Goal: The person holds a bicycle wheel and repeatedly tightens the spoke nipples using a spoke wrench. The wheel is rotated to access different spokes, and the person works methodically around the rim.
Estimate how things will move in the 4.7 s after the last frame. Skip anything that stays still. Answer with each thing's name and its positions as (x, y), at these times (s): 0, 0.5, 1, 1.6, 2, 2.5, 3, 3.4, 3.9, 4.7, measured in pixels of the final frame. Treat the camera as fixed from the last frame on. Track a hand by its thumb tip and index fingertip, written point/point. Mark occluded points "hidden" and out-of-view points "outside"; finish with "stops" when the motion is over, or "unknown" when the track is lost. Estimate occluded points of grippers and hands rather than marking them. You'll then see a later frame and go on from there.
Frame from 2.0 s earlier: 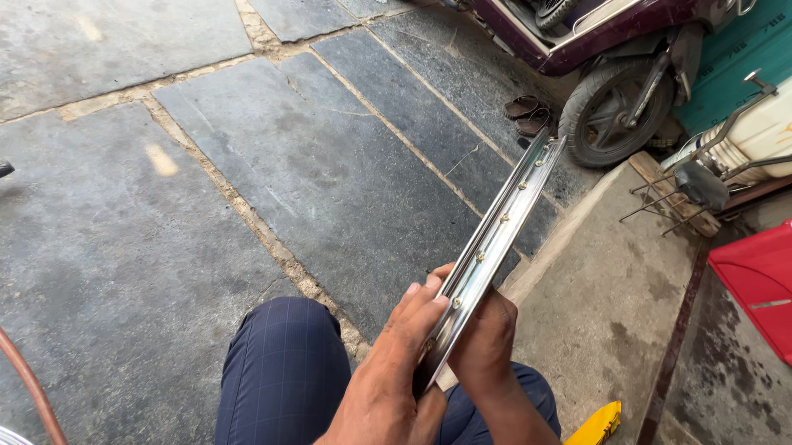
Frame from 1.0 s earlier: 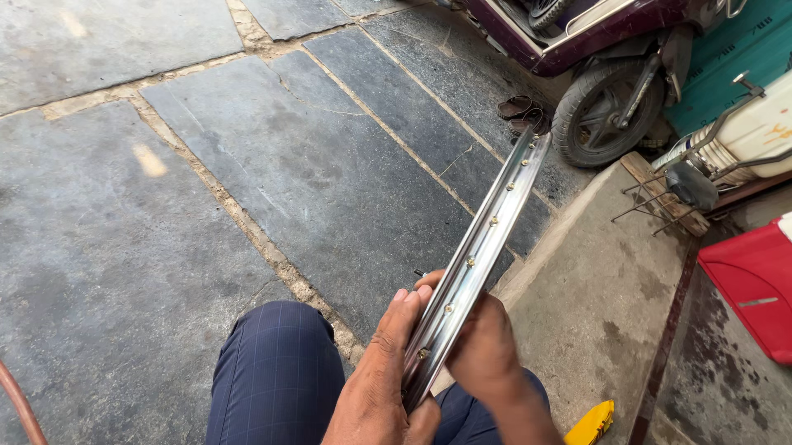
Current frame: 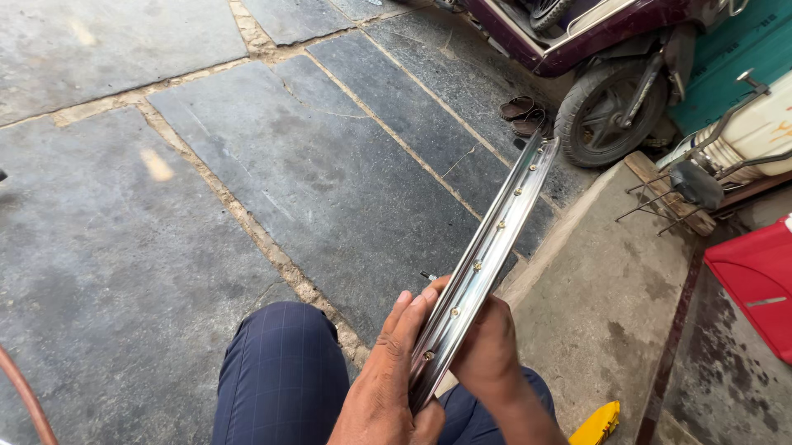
chrome spoked bicycle wheel: (481, 260) (478, 255) (480, 251) (481, 256) (486, 244) (471, 253) (473, 251) (467, 251) stops
small metal spoke wrench: (470, 333) (472, 329) (478, 328) (486, 327) (469, 309) hidden hidden hidden hidden hidden
left hand: (417, 398)/(423, 295) (417, 391)/(418, 288) (417, 386)/(420, 289) (409, 395)/(431, 341) (427, 376)/(450, 292) (402, 369)/(424, 282) (403, 363)/(419, 286) (403, 363)/(419, 293) (404, 364)/(423, 298) (398, 369)/(421, 298)
right hand: (434, 310)/(433, 291) (442, 315)/(469, 311) (439, 299)/(441, 285) (460, 332)/(452, 294) (458, 295)/(465, 278) (431, 286)/(421, 274) (405, 286)/(405, 269) (415, 288)/(424, 265) (420, 288)/(424, 266) (435, 314)/(413, 271)

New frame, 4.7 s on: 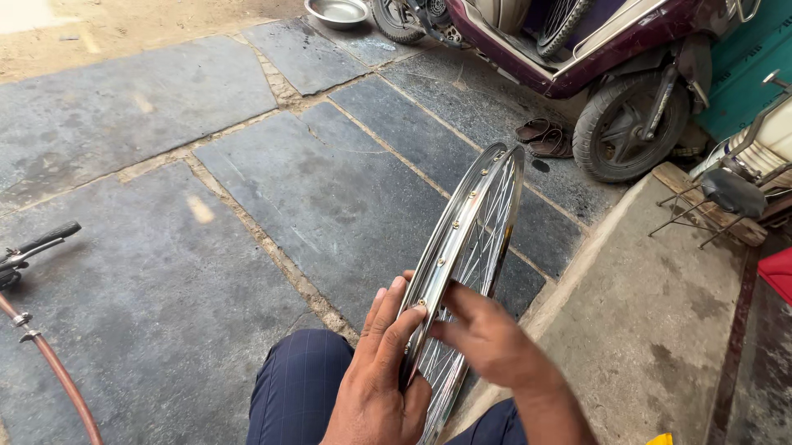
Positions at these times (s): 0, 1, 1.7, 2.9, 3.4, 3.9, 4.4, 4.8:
small metal spoke wrench: hidden hidden (456, 309) hidden (459, 319) (459, 309) (448, 312) (440, 313)
left hand: (404, 378)/(421, 309) (402, 376)/(381, 289) (404, 374)/(381, 286) (409, 383)/(396, 291) (410, 387)/(394, 294) (410, 386)/(392, 295) (415, 392)/(401, 297) (414, 385)/(407, 294)
right hand: (434, 323)/(412, 283) (421, 325)/(408, 282) (422, 308)/(425, 289) (433, 291)/(439, 275) (434, 316)/(435, 295) (436, 324)/(421, 303) (417, 318)/(412, 290) (438, 326)/(427, 294)

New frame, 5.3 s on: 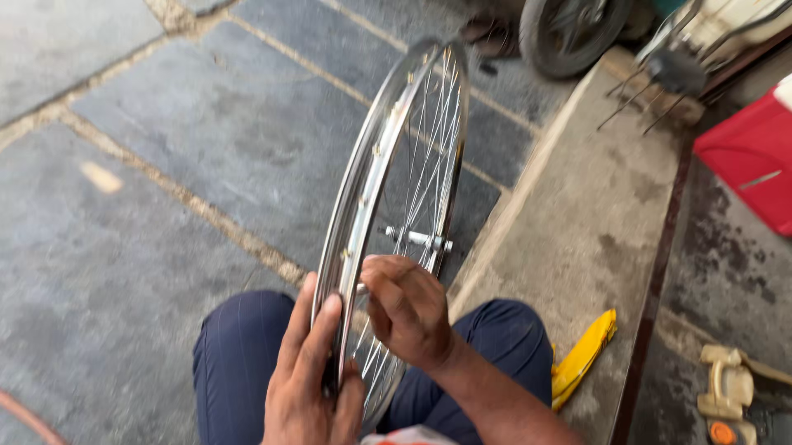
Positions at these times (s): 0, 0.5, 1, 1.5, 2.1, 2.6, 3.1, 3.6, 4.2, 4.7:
chrome spoked bicycle wheel: (396, 222) (402, 253) (387, 257) (394, 229) (395, 234) (408, 243) (407, 239) (403, 238) (404, 233) (409, 231)
small metal spoke wrench: (363, 289) (386, 272) (388, 279) (410, 283) hidden hidden (422, 305) (426, 304) (417, 289) (427, 298)
left hand: (344, 365)/(333, 299) (350, 351)/(355, 263) (350, 350)/(356, 272) (365, 364)/(358, 296) (371, 367)/(328, 278) (378, 378)/(342, 284) (372, 380)/(338, 286) (370, 376)/(335, 280) (388, 351)/(342, 263) (384, 363)/(362, 267)
right hand: (362, 287)/(369, 273) (365, 274)/(393, 260) (359, 267)/(387, 248) (371, 265)/(396, 245) (384, 271)/(405, 245) (410, 309)/(411, 286) (401, 314)/(389, 272) (410, 296)/(411, 269) (392, 290)/(378, 262) (401, 288)/(415, 258)

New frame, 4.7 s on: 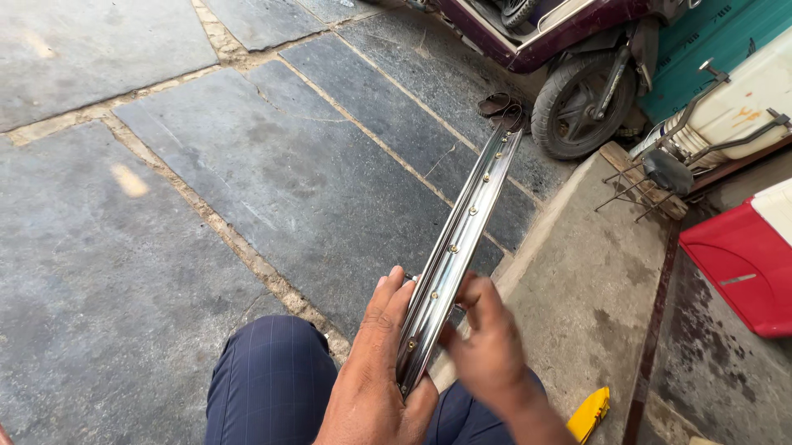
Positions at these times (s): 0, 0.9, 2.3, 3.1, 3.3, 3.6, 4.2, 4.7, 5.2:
chrome spoked bicycle wheel: (455, 251) (463, 250) (443, 236) (455, 238) (445, 239) stops
small metal spoke wrench: (458, 316) (475, 302) hidden hidden hidden hidden (434, 306) (434, 303) (433, 300)
left hand: (417, 374)/(408, 279) (422, 381)/(410, 280) (401, 317)/(405, 283) (394, 374)/(409, 307) (391, 373)/(405, 299) (388, 380)/(413, 305) (389, 383)/(413, 307) (379, 380)/(402, 302) (383, 381)/(409, 304)
right hand: (434, 305)/(449, 277) (439, 291)/(456, 272) (408, 301)/(410, 267) (423, 279)/(408, 264) (410, 319)/(415, 275) (403, 288)/(417, 267) (408, 294)/(414, 274) (388, 295)/(380, 271) (402, 284)/(416, 278)

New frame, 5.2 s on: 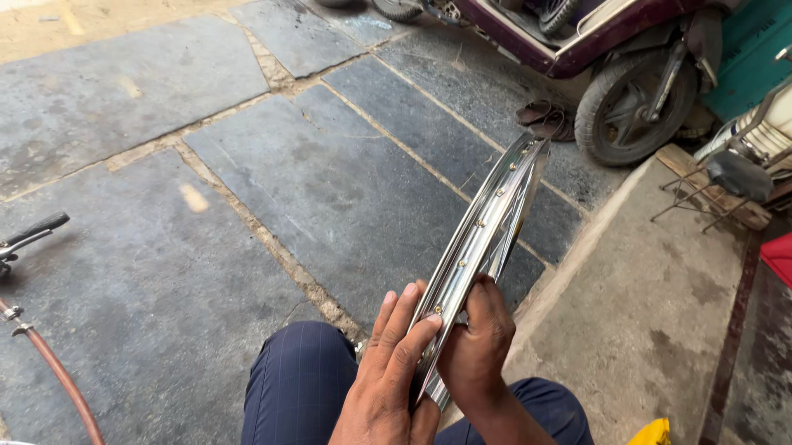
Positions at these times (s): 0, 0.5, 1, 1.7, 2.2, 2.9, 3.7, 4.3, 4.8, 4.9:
chrome spoked bicycle wheel: (475, 260) (473, 255) (475, 258) (475, 266) (472, 260) (466, 263) (483, 265) (472, 279) stops
left hand: (412, 395)/(437, 321) (409, 398)/(431, 321) (409, 398)/(403, 296) (402, 400)/(396, 301) (407, 401)/(399, 297) (401, 395)/(398, 299) (423, 383)/(443, 307) (403, 394)/(424, 312) (396, 394)/(417, 302) (398, 396)/(415, 303)
right hand: (432, 302)/(444, 295) (418, 312)/(418, 290) (432, 303)/(446, 285) (409, 308)/(409, 292) (424, 296)/(445, 287) (418, 320)/(431, 318) (449, 320)/(465, 299) (443, 309)/(435, 298) (437, 307)/(428, 296) (434, 321)/(437, 304)

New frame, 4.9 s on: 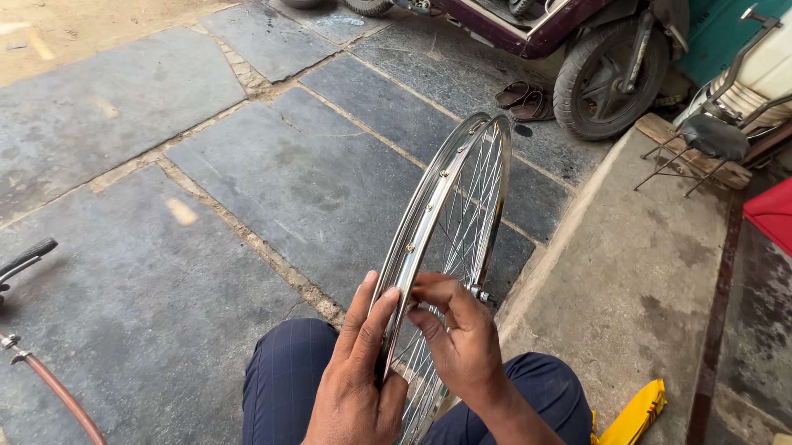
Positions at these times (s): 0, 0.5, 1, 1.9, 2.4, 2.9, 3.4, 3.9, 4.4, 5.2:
chrome spoked bicycle wheel: (442, 260) (441, 252) (437, 244) (437, 243) (439, 244) (429, 245) (432, 256) (438, 263) (487, 245) (470, 250)
small metal spoke wrench: hidden hidden (439, 310) (436, 309) (434, 306) (441, 308) (448, 310) hidden hidden (482, 295)
left hand: (384, 380)/(393, 288) (389, 379)/(398, 295) (398, 380)/(406, 305) (396, 380)/(407, 306) (395, 381)/(408, 307) (400, 375)/(366, 286) (401, 385)/(371, 294) (411, 404)/(391, 339) (456, 365)/(463, 327) (437, 380)/(436, 342)
right hand: (413, 304)/(415, 287) (412, 313)/(422, 290) (412, 303)/(434, 275) (427, 319)/(428, 294) (421, 311)/(409, 281) (422, 307)/(426, 279) (432, 320)/(420, 288) (436, 318)/(444, 291) (479, 282)/(493, 275) (453, 296)/(454, 269)

